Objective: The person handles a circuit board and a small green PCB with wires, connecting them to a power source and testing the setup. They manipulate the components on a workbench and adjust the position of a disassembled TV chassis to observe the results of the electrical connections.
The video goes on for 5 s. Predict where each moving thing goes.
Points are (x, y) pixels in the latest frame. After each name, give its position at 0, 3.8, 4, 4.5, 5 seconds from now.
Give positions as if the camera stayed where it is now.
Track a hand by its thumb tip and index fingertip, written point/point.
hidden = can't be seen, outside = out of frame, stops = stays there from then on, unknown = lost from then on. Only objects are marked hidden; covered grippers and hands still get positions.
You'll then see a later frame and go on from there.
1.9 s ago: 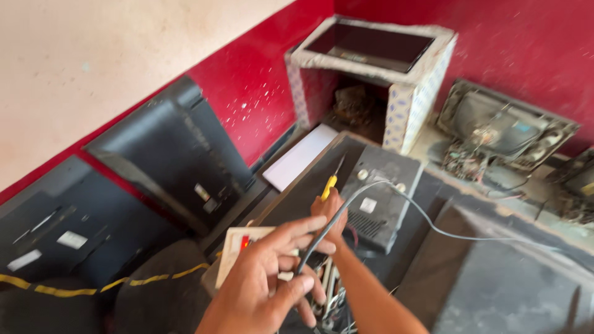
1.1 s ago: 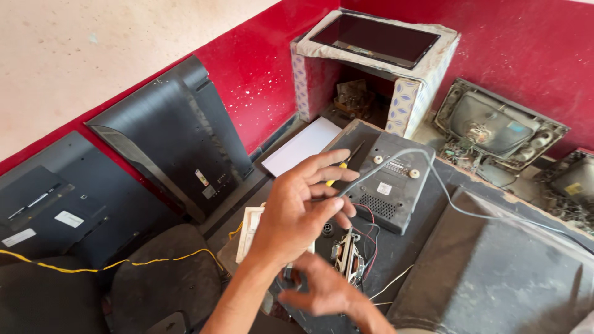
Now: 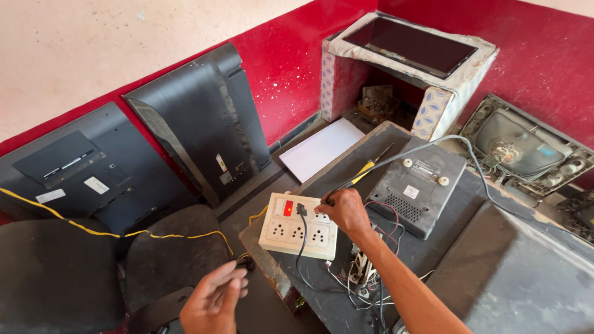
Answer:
grey power cord with plug: (408, 152) (421, 153) stops
right hand: (318, 208)/(324, 204) outside outside outside outside

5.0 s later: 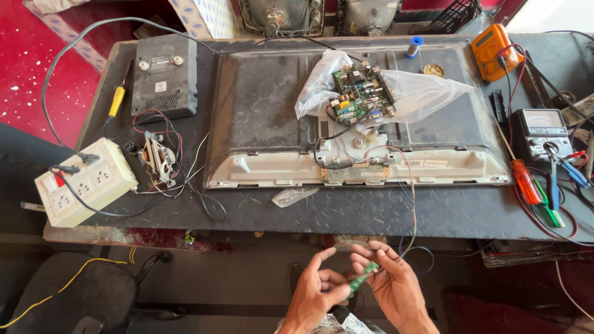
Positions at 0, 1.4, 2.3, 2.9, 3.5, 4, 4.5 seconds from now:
small green PCB strip with wires: (361, 278) (361, 224) (357, 211) stops
left hand: (341, 282)/(332, 253) (343, 242)/(341, 217) (334, 228)/(326, 198) (336, 223)/(325, 198) (335, 224)/(325, 198) (331, 221)/(324, 196) (329, 220)/(323, 196)
right hand: (382, 251)/(371, 243) (373, 228)/(378, 213) (370, 216)/(379, 204) stops

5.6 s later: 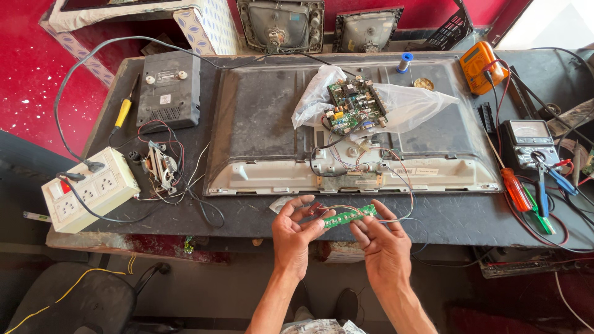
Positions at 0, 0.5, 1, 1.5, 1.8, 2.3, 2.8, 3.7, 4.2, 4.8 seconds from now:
small green PCB strip with wires: (350, 216) (345, 224) (345, 234) (342, 230) (343, 231) (339, 231) (341, 228) (345, 222) stops
left hand: (322, 223)/(314, 198) (321, 232)/(315, 208) (318, 241)/(313, 218) (319, 238)/(311, 214) (318, 236)/(311, 213) (313, 239)/(312, 216) (305, 222)/(307, 209) (308, 216)/(318, 208) stops
right hand: (370, 219)/(375, 203) (371, 221)/(370, 215) (367, 230)/(365, 224) (365, 223)/(364, 217) (364, 223)/(362, 216) (359, 225)/(356, 216) (323, 213)/(320, 208) (367, 216)/(364, 211) stops

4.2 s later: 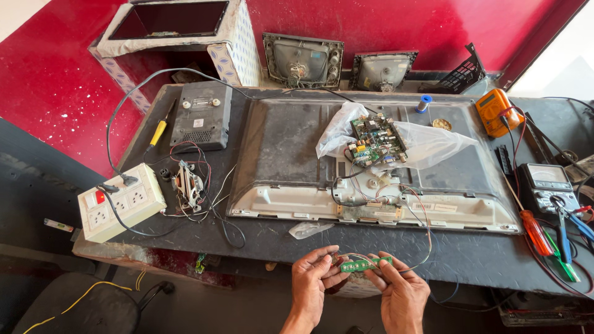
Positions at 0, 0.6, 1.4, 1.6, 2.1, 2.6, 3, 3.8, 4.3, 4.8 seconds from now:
small green PCB strip with wires: (365, 264) (364, 266) (366, 266) (366, 264) (366, 265) (366, 262) (372, 263) (372, 266) (373, 271) (373, 274)

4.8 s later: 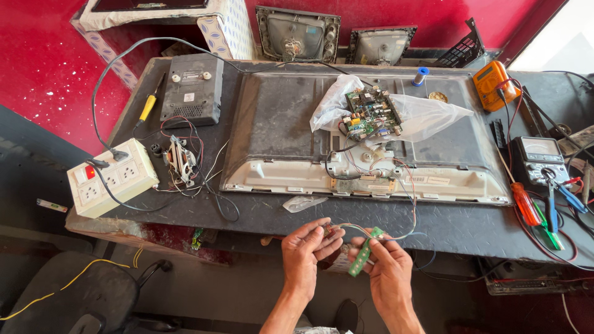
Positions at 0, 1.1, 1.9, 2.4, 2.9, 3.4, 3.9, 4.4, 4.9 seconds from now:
small green PCB strip with wires: (365, 252) (365, 266) (367, 266) (366, 265) (365, 266) (366, 265) stops
right hand: (375, 241)/(367, 233) (363, 255)/(352, 256) (366, 255)/(354, 255) (364, 253)/(354, 255) (365, 251)/(353, 251) (366, 249)/(354, 248) (367, 247)/(355, 247) stops

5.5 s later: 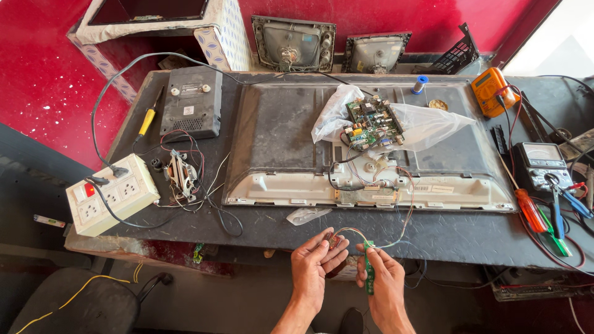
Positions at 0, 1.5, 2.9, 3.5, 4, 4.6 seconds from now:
small green PCB strip with wires: (369, 267) (368, 263) (360, 257) (342, 245) (336, 243) (333, 251)
left hand: (324, 241)/(332, 230) (332, 246)/(336, 230) (329, 242)/(335, 229) (323, 257)/(320, 231) (323, 250)/(316, 229) (321, 251)/(318, 235)
right hand: (371, 249)/(358, 247) (370, 248)/(360, 242) (365, 245)/(355, 240) (353, 244)/(361, 234) (351, 259)/(347, 258) (352, 255)/(348, 250)

